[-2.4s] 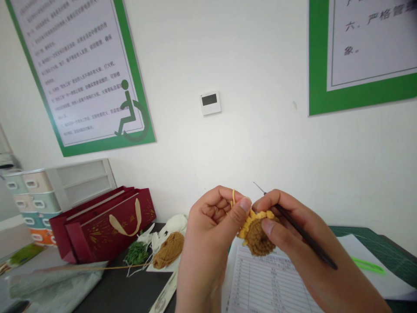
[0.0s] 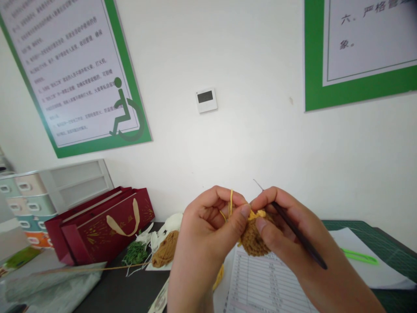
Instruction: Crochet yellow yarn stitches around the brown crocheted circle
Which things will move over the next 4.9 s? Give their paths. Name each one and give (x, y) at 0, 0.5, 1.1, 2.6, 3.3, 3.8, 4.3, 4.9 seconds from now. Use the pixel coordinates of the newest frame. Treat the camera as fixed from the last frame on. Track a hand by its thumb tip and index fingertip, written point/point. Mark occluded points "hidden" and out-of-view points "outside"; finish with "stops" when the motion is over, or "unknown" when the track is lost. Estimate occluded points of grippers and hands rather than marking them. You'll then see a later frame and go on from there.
brown crocheted circle with yellow edging: (255, 235) (254, 235) (253, 235) (252, 239) (251, 239) (262, 232) (264, 233) (258, 225)
dark-handled crochet hook: (293, 228) (292, 229) (289, 224) (284, 228) (282, 227) (284, 222) (284, 223) (282, 216)
yellow yarn strand: (231, 201) (228, 195) (227, 194) (228, 195) (227, 195) (239, 200) (242, 202) (230, 194)
left hand: (254, 206)/(246, 209) (253, 200)/(241, 200) (250, 199)/(242, 194) (252, 205)/(244, 193) (250, 204)/(243, 192) (259, 213)/(251, 196) (259, 213)/(255, 198) (248, 206)/(242, 191)
right hand: (252, 217)/(255, 216) (253, 218)/(255, 218) (256, 217)/(256, 219) (249, 220)/(252, 229) (248, 220)/(251, 228) (255, 217)/(260, 222) (257, 221)/(264, 223) (254, 208)/(256, 217)

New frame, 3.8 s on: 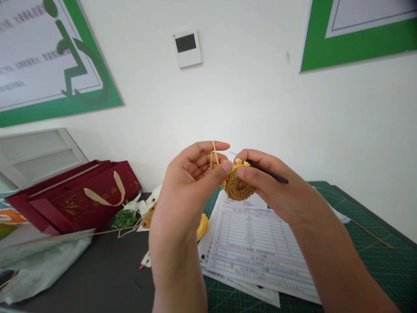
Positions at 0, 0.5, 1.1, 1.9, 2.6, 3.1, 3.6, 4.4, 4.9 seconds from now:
brown crocheted circle with yellow edging: (238, 182) (241, 184) (234, 174) (220, 181) (225, 177) (223, 178) (224, 177) (224, 176) (227, 175)
dark-handled crochet hook: (262, 170) (262, 172) (260, 163) (256, 159) (264, 167) (264, 167) (263, 166) (267, 163) (269, 167)
yellow yarn strand: (215, 152) (218, 155) (204, 143) (194, 133) (201, 133) (198, 132) (198, 132) (198, 129) (198, 128)
left hand: (236, 162)/(229, 148) (237, 164)/(233, 150) (224, 153)/(218, 141) (219, 146)/(207, 125) (225, 156)/(212, 125) (220, 147)/(206, 122) (221, 149)/(205, 122) (225, 151)/(206, 118) (225, 153)/(204, 119)
right hand: (232, 167)/(238, 173) (233, 172)/(241, 175) (231, 158)/(233, 168) (226, 153)/(222, 157) (228, 148)/(229, 167) (230, 149)/(229, 174) (232, 150)/(231, 171) (237, 145)/(236, 168) (237, 147)/(226, 163)

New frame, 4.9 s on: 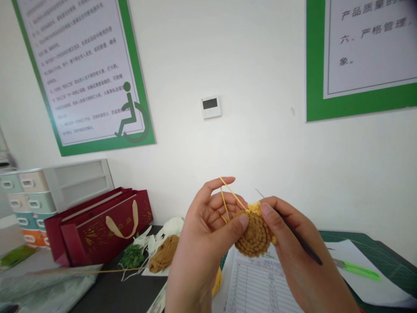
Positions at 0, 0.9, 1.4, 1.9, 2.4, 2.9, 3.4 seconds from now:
brown crocheted circle with yellow edging: (253, 233) (256, 235) (253, 233) (252, 243) (252, 242) (251, 241) (257, 233)
dark-handled crochet hook: (291, 230) (295, 231) (294, 235) (292, 229) (290, 228) (291, 228) (299, 225)
yellow yarn strand: (230, 190) (224, 187) (225, 186) (229, 190) (230, 191) (227, 190) (198, 201)
left hand: (252, 215)/(234, 181) (254, 216)/(213, 167) (257, 215)/(214, 165) (257, 222)/(226, 171) (257, 224)/(229, 172) (258, 223)/(219, 166) (173, 188)/(158, 174)
right hand: (261, 207)/(251, 217) (261, 208)/(254, 218) (259, 208)/(257, 219) (258, 212)/(256, 223) (258, 210)/(256, 223) (259, 212)/(255, 224) (265, 206)/(261, 216)

